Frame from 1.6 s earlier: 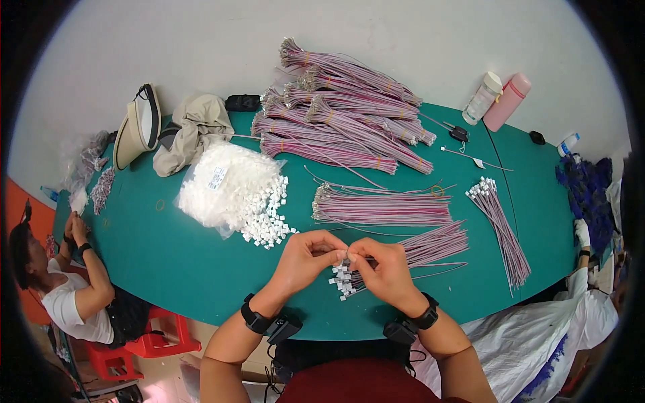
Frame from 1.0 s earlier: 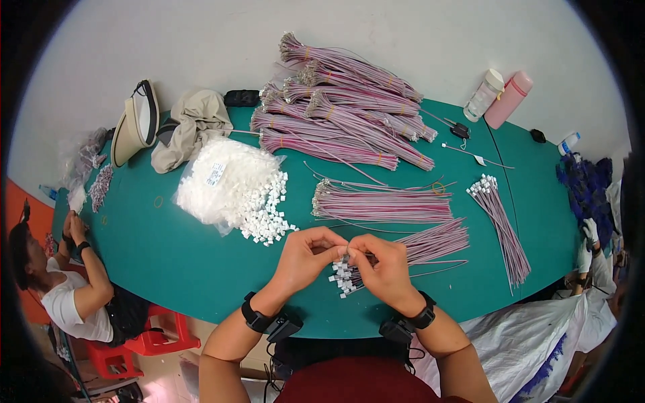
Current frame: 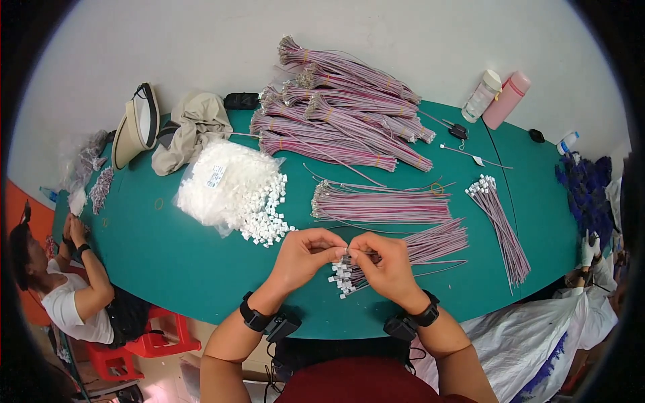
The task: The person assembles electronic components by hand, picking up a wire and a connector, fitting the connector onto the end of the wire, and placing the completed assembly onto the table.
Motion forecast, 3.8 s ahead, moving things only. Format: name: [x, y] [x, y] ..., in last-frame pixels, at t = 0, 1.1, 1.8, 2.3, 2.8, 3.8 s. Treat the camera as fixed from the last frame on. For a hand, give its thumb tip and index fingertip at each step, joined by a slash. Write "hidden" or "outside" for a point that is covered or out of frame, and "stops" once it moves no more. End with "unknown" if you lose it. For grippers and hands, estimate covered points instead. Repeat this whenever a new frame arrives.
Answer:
right hand: [353, 252]/[353, 250] [357, 252]/[357, 249] [357, 250]/[355, 247] [355, 255]/[356, 252] [355, 257]/[355, 253] [375, 238]/[377, 234]

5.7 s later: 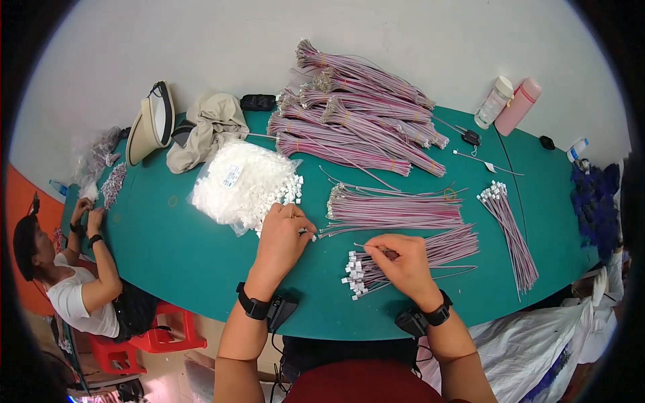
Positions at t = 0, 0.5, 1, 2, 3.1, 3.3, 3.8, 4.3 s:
pink and grey wire: [388, 252] [392, 253] [404, 237] [394, 253] stops
small white plastic connector: [313, 238] [343, 242] [375, 232] hidden [356, 242] [357, 243] stops
left hand: [307, 236]/[312, 228] [340, 241]/[344, 236] [352, 252]/[359, 238] [351, 241]/[352, 238] [354, 247]/[357, 236] [355, 248]/[358, 237] [354, 249]/[359, 241] [353, 249]/[356, 246]
right hand: [370, 248]/[371, 241] [371, 249]/[370, 246] [389, 230]/[391, 228] [378, 249]/[380, 248] [375, 247]/[375, 243] [375, 248]/[375, 245] stops

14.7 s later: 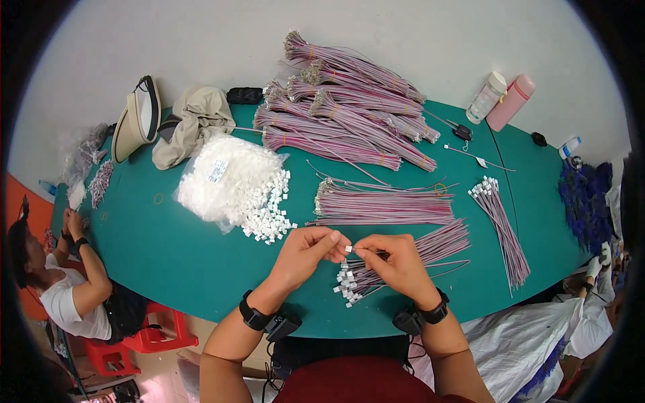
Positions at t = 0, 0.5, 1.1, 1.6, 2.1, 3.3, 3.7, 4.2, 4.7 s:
pink and grey wire: hidden hidden hidden hidden hidden [375, 227] [387, 221] [393, 221] [388, 247]
small white plastic connector: hidden hidden hidden hidden hidden [305, 215] [321, 221] [325, 221] [348, 243]
left hand: [339, 239]/[347, 241] [345, 249]/[346, 246] [345, 249]/[347, 247] [340, 239]/[350, 241] [343, 241]/[353, 245] [305, 222]/[305, 213] [318, 220]/[324, 215] [322, 223]/[328, 221] [344, 244]/[348, 241]
right hand: [359, 252]/[359, 250] [362, 252]/[361, 248] [366, 255]/[363, 252] [366, 253]/[363, 249] [367, 252]/[365, 248] [375, 228]/[377, 223] [386, 222]/[388, 217] [396, 220]/[397, 215] [363, 250]/[363, 238]

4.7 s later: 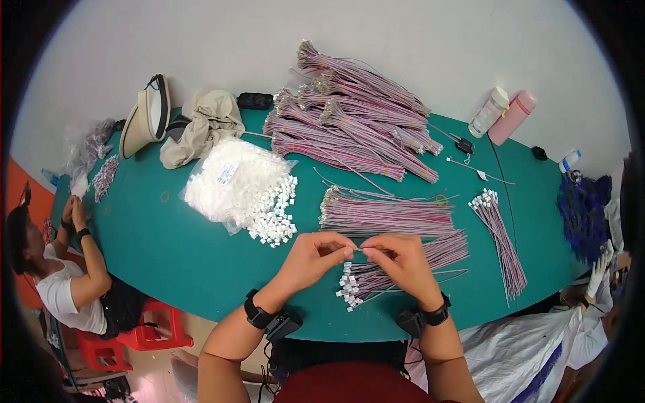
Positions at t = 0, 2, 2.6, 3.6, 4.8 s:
pink and grey wire: [391, 254] [388, 262] [386, 261] [386, 261] [382, 264]

